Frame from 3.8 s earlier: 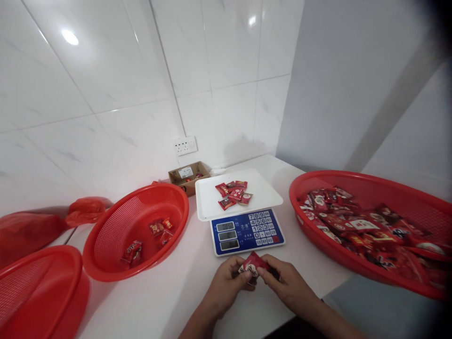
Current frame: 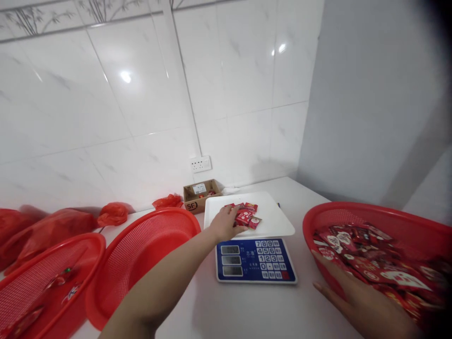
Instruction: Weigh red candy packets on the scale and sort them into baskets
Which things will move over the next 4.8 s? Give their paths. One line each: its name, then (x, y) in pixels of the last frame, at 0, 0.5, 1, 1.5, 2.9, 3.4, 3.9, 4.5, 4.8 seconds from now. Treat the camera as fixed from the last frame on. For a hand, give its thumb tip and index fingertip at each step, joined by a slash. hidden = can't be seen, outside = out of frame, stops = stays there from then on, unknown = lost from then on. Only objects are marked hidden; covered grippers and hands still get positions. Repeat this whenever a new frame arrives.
bunch of red candy packets: (239, 216) (243, 210) (201, 200) hidden hidden hidden hidden hidden hidden
left hand: (248, 228)/(239, 206) (246, 218)/(244, 209) (206, 203)/(203, 203) (218, 214)/(213, 207) (194, 284)/(194, 247) (204, 254)/(203, 235) (240, 274)/(243, 268) stops

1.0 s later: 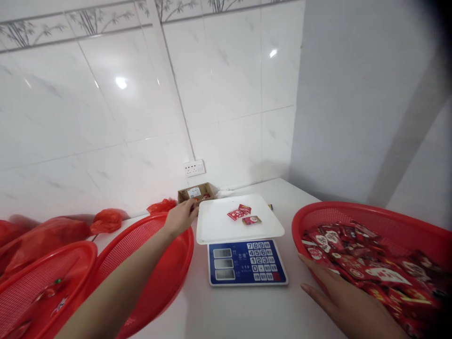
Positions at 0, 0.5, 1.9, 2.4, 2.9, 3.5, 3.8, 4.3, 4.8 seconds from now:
left hand: (198, 208)/(196, 208) (210, 218)/(206, 211) (185, 290)/(186, 252) (196, 259)/(195, 239) (230, 277)/(234, 271) (230, 277)/(232, 270) (230, 277)/(232, 271) (229, 277)/(233, 272) (224, 273)/(230, 268)

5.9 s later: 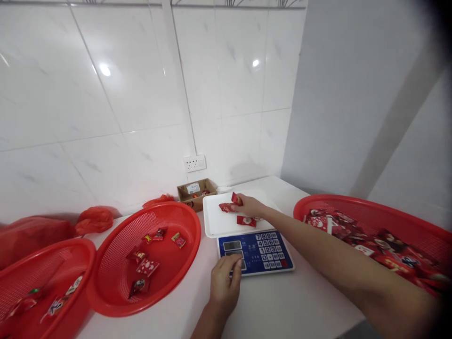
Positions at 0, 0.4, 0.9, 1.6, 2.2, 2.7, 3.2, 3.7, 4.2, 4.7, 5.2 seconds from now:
red candy packet with gold label: (237, 199) (252, 274) (267, 289) (254, 235) (239, 213) stops
left hand: (238, 263)/(243, 258) (264, 283)/(258, 273) (268, 285)/(267, 296) (236, 258)/(244, 278) (214, 252)/(228, 265) (212, 251)/(226, 264) (217, 251)/(228, 265) (218, 250)/(228, 263) (219, 250)/(229, 264) (221, 252)/(230, 266) (223, 250)/(232, 266)
right hand: (231, 206)/(236, 204) (260, 274)/(261, 274) (272, 293)/(276, 307) (262, 235)/(263, 245) (270, 273)/(275, 286) (267, 293)/(276, 310) (268, 295)/(272, 309) (267, 292)/(270, 304) stops

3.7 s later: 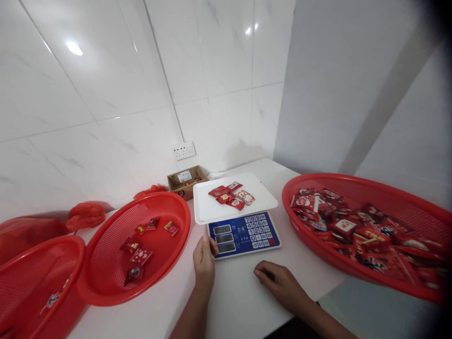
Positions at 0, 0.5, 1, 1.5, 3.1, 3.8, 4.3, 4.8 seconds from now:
red candy packet with white label: (234, 186) (234, 186) (234, 186) (234, 186) (234, 186) (234, 186) (234, 186) (221, 192)
red candy packet with round emblem: (236, 202) (236, 202) (236, 202) (236, 202) hidden hidden (245, 204) (245, 204)
red patterned candy packets: (217, 191) (217, 191) (217, 191) (217, 191) (217, 191) (212, 199) stops
left hand: (205, 237)/(216, 248) (207, 237)/(218, 249) (208, 239)/(219, 250) (211, 237)/(220, 250) stops

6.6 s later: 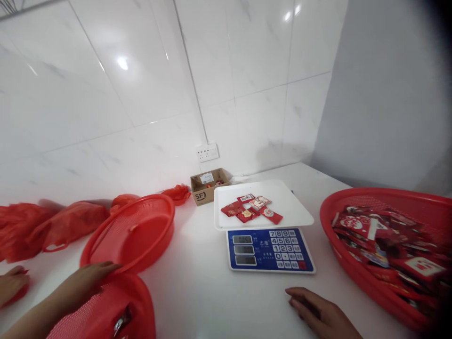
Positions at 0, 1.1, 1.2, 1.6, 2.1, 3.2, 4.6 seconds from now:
red candy packet with round emblem: (272, 216) (272, 216) (272, 216) (272, 216) (266, 213) (161, 261) hidden
red patterned candy packets: (232, 209) (236, 208) (239, 211) (217, 222) (188, 236) stops
right hand: (290, 301)/(283, 294) (291, 299)/(284, 294) (291, 300)/(284, 294) (287, 254)/(278, 248) (269, 216)/(263, 207) (208, 211)/(204, 197) (322, 205)/(315, 191)

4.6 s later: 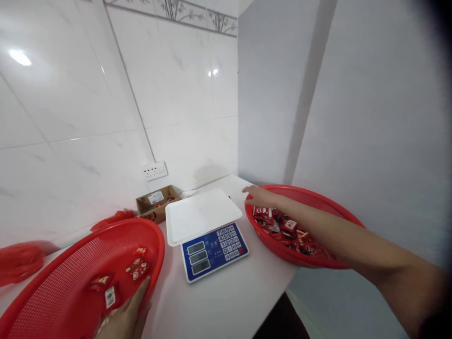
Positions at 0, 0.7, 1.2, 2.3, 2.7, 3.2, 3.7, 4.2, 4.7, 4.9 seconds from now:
red and white candy packet: hidden (266, 199) hidden (187, 223) stops
large red snack packet: hidden hidden hidden (194, 257) (213, 264) (206, 260) (193, 270) (198, 266) (205, 205) (215, 207)
small dark red candy packet: hidden hidden hidden (206, 204) (205, 204) (205, 204) (201, 210) stops
small dark red candy packet: hidden hidden hidden (207, 213) (207, 213) (203, 215) (212, 221) stops
right hand: (245, 203)/(240, 194) (271, 202)/(269, 198) unknown

